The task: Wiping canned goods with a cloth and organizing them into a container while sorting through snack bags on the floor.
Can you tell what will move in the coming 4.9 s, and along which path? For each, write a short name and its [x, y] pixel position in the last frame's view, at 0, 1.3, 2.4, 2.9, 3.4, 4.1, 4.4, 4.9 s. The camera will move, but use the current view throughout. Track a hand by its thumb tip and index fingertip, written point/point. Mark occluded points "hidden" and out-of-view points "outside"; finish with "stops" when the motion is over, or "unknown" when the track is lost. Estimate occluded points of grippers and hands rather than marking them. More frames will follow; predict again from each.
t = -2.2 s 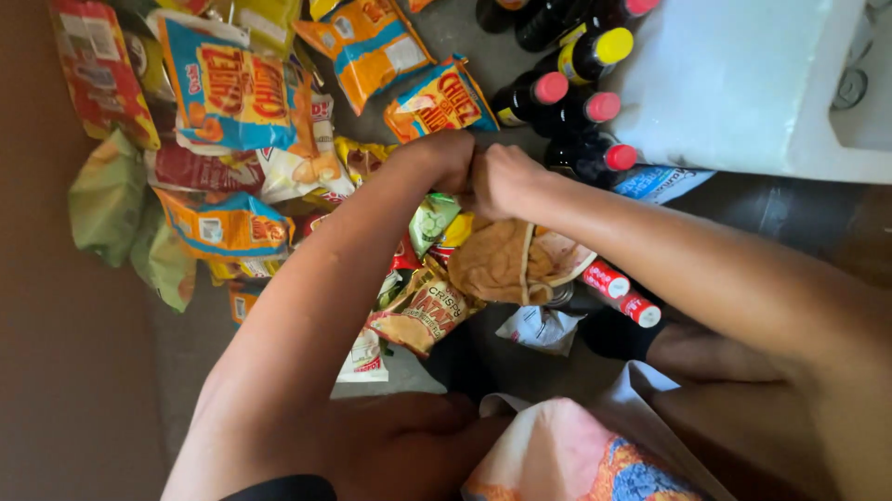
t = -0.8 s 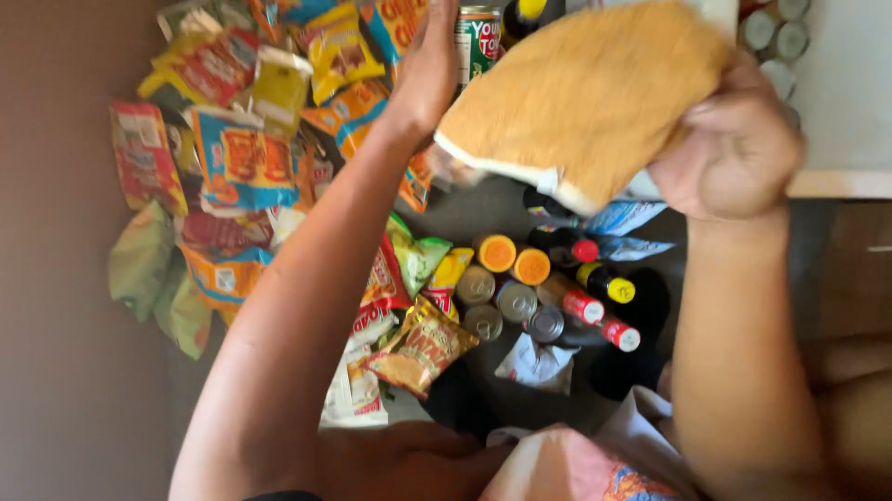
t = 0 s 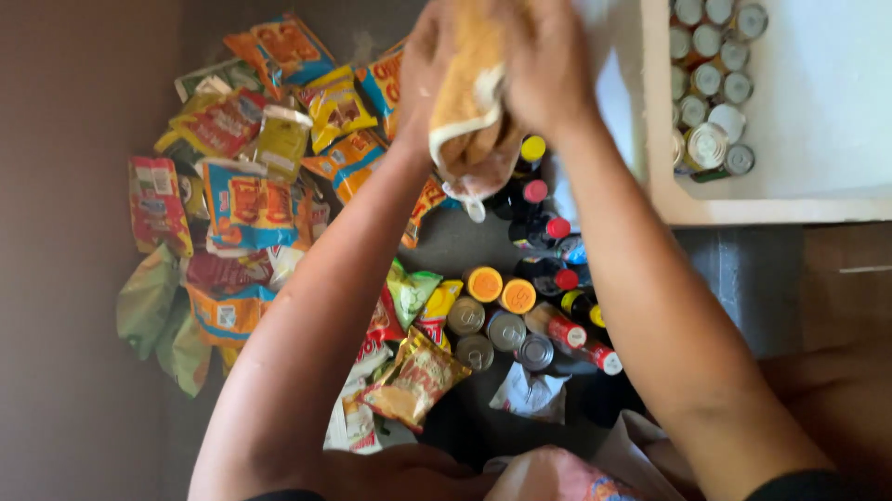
orange cloth: [474, 90] [560, 75] [565, 115] [571, 103] [580, 70] [514, 271] [493, 322] [530, 331]
green and yellow labelled can: hidden [492, 44] [508, 20] [506, 2] [538, 102] [502, 24] [509, 84] outside
left hand: [472, 19]/[474, 7] outside/[536, 21] [579, 15]/outside outside [543, 19]/[575, 36] outside [479, 23]/[527, 45] outside
right hand: outside/[489, 3] [598, 7]/outside [562, 74]/[559, 51] [554, 82]/[557, 52] outside/[566, 8] [491, 265]/[500, 242] [478, 309]/[496, 276] [751, 81]/outside

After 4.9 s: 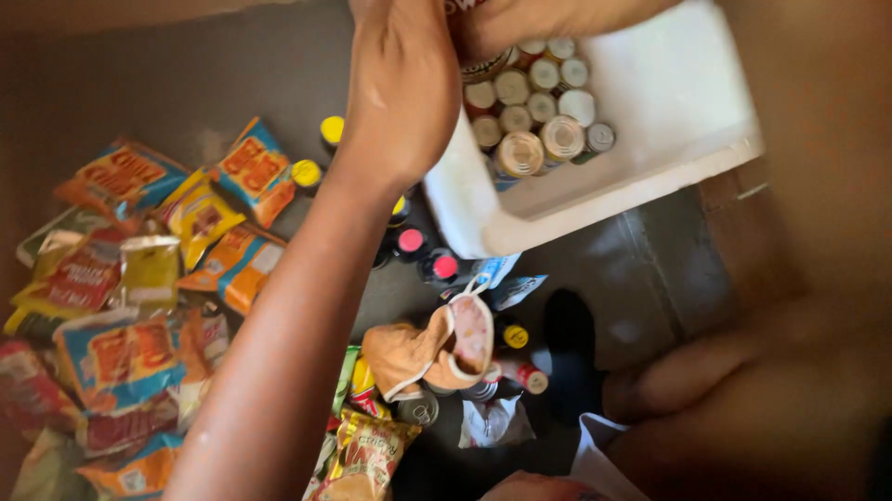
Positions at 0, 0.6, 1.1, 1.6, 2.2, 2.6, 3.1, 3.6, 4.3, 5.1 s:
orange cloth: [425, 351] [425, 351] [425, 351] [425, 351] [425, 351] [425, 351] [425, 351] [414, 326] [422, 271] [418, 275]
green and yellow labelled can: [471, 28] [587, 144] hidden hidden [583, 196] [586, 177] [589, 149] stops
red labelled pull-tab can: [410, 357] [410, 357] [410, 357] [410, 357] [410, 357] [410, 357] [410, 357] [410, 357] [410, 357] [395, 338]
left hand: outside/[449, 2] [590, 132]/[574, 105] [573, 165]/[588, 146] [578, 152]/[583, 138] [580, 155]/[583, 153] [576, 157]/[580, 141] [660, 67]/[676, 22] [386, 339]/[385, 270] [374, 329]/[370, 316] [388, 348]/[388, 324]
right hand: [506, 93]/[505, 10] [604, 163]/[597, 114] [595, 185]/[595, 190] [592, 188]/[593, 188] [593, 198]/[596, 189] [599, 208]/[598, 186] [565, 186]/[546, 166] [439, 284]/[433, 261] [446, 278]/[425, 227] [436, 277]/[423, 248]

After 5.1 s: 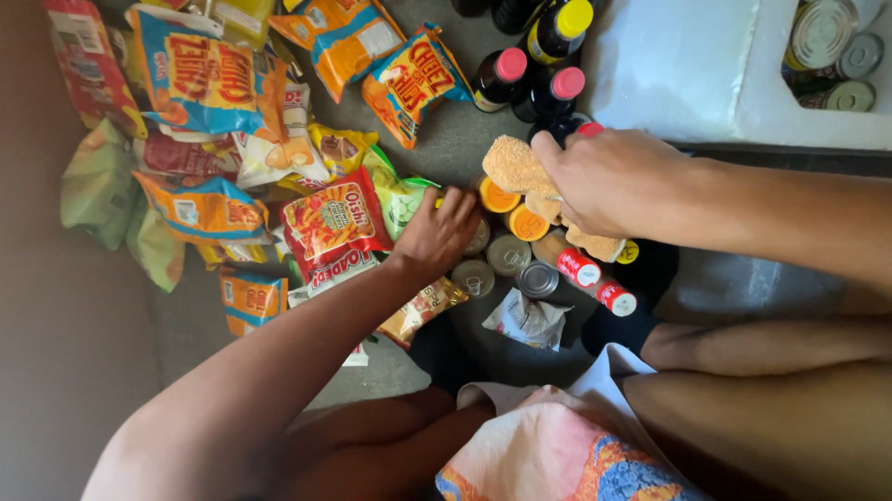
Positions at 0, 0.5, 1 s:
orange cloth: [544, 188] [529, 178] hidden
red labelled pull-tab can: [474, 234] [470, 211] outside
left hand: [459, 236]/[469, 211] [466, 252]/[480, 187] outside
right hand: [564, 201]/[567, 158] [559, 209]/[549, 126] outside

